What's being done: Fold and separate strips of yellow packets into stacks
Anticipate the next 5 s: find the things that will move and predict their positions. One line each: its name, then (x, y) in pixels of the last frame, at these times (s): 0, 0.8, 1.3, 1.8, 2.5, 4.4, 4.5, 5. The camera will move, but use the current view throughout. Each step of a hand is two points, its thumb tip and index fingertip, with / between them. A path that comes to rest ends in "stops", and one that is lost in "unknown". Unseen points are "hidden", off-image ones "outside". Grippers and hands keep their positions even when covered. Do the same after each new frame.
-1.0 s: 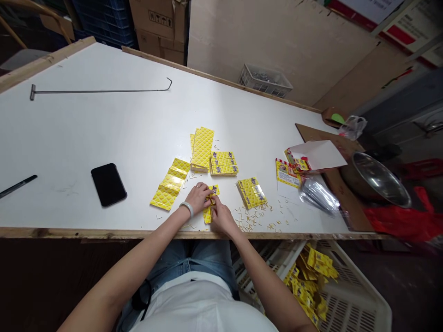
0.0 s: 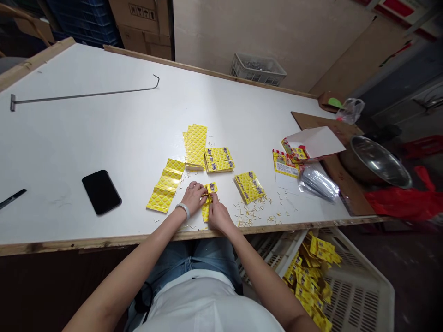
creased yellow patterned strip: (166, 185) (166, 185) (166, 185) (166, 185) (166, 185) (222, 201) (238, 213) (257, 232)
left hand: (206, 196)/(208, 195) (208, 208)/(209, 195) (207, 207)/(209, 204) (207, 207)/(211, 203) (210, 206)/(215, 202) (187, 164)/(185, 165) (203, 175)/(202, 177) (201, 190)/(205, 185)
right hand: (212, 208)/(210, 195) (215, 205)/(211, 193) (219, 208)/(214, 205) (218, 208)/(213, 206) (220, 209)/(212, 202) (340, 240)/(333, 234) (318, 221)/(318, 217) (253, 186)/(254, 190)

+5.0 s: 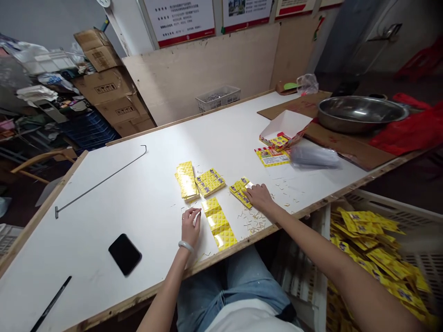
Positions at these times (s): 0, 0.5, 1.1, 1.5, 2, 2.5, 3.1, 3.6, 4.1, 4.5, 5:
creased yellow patterned strip: (219, 223) (219, 223) (219, 223) (219, 223) (202, 226) (208, 231) (209, 230) (214, 229) stops
yellow printed insert with white back: (244, 192) (210, 208) (207, 223) (209, 227) (231, 227) (224, 221) (224, 215) stops
left hand: (198, 216)/(201, 210) (197, 206)/(206, 195) (198, 213)/(202, 209) (202, 219)/(205, 216) (212, 216)/(216, 214) (211, 216)/(212, 217) (210, 217)/(215, 213) (214, 218)/(213, 213) (212, 222)/(209, 215) (222, 233)/(222, 230) (217, 225)/(220, 232)
right hand: (245, 191)/(249, 194) (213, 218)/(216, 227) (206, 220)/(209, 218) (208, 218)/(211, 211) (230, 215)/(235, 225) (214, 210)/(220, 216) (218, 203)/(224, 211) stops

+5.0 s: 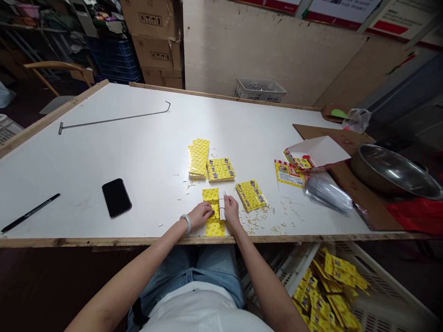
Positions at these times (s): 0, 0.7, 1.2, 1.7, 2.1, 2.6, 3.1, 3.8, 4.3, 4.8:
left hand: (214, 212)/(214, 219) (184, 198)/(188, 197) (200, 214)/(204, 211) (214, 205)/(213, 204) (213, 205)/(213, 207) (210, 205)/(212, 207) (214, 223)/(212, 213) (212, 216)/(212, 215) (213, 215)/(213, 216) (209, 215)/(210, 204)
right hand: (225, 195)/(226, 204) (225, 195)/(226, 205) (225, 195)/(226, 205) (222, 196)/(224, 205) (216, 199)/(220, 204) (214, 200)/(218, 203) (217, 202)/(218, 203) (211, 204)/(218, 205) (216, 221)/(216, 223) (217, 221)/(216, 223)

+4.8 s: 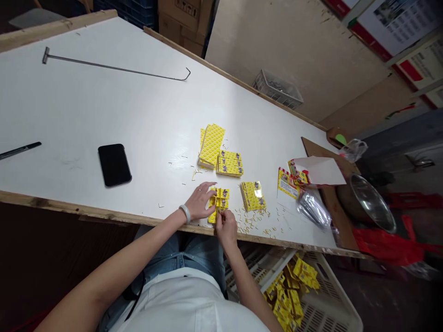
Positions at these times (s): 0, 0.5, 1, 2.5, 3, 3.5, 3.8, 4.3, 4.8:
creased yellow patterned strip: (215, 207) (217, 207) (217, 208) (224, 207) (267, 226) hidden hidden hidden hidden
yellow printed insert with white back: (221, 202) (222, 205) (223, 206) (225, 200) (270, 219) hidden hidden hidden hidden
left hand: (215, 207)/(218, 197) (215, 212)/(219, 206) (219, 211)/(220, 207) (216, 208)/(221, 207) (231, 208)/(248, 196) unknown
right hand: (221, 214)/(218, 215) (225, 214)/(224, 203) (224, 212)/(221, 198) (221, 212)/(220, 207) (262, 237)/(259, 235) outside (295, 308)/(294, 309) (274, 283)/(272, 279) (266, 291)/(264, 287)

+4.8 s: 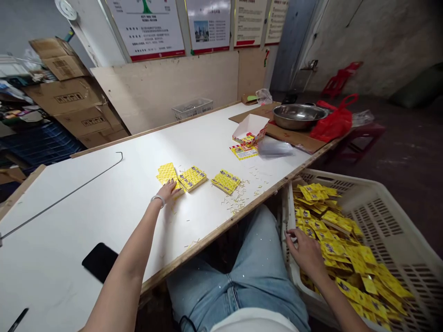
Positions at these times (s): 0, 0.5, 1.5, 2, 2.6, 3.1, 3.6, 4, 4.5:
bunch of yellow patterned strips: (170, 178) (170, 177) (172, 178) (192, 212) (198, 194) (207, 198) (209, 202) (210, 201) (214, 198)
right hand: (287, 234)/(287, 232) (282, 231)/(282, 230) (261, 230)/(260, 227) (195, 199)/(191, 199) (201, 198)/(195, 194) (210, 194)/(204, 171) (213, 196)/(203, 189) (215, 214)/(212, 186) (220, 207)/(219, 202)

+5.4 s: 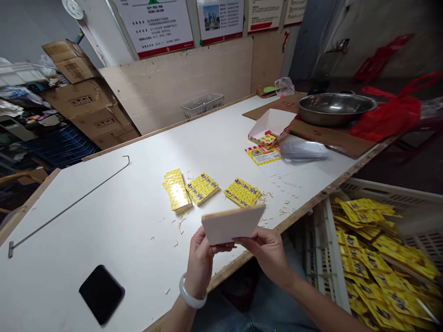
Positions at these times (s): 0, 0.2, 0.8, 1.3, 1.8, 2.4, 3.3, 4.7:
bunch of yellow patterned strips: (233, 227) (235, 216) (235, 218) (229, 249) (232, 240) (233, 241) (236, 238) (224, 222)
left hand: (216, 231)/(220, 234) (219, 240)/(216, 225) (221, 233)/(215, 216) (228, 258)/(235, 250) (229, 250)/(236, 245) (227, 263)/(220, 251) (226, 235)/(213, 224) (218, 249)/(221, 249)
right hand: (239, 237)/(242, 245) (237, 235)/(245, 248) (241, 233)/(236, 219) (253, 244)/(241, 229) (251, 265)/(234, 224) (242, 267)/(226, 248) (251, 236)/(262, 224) (243, 252)/(244, 254)

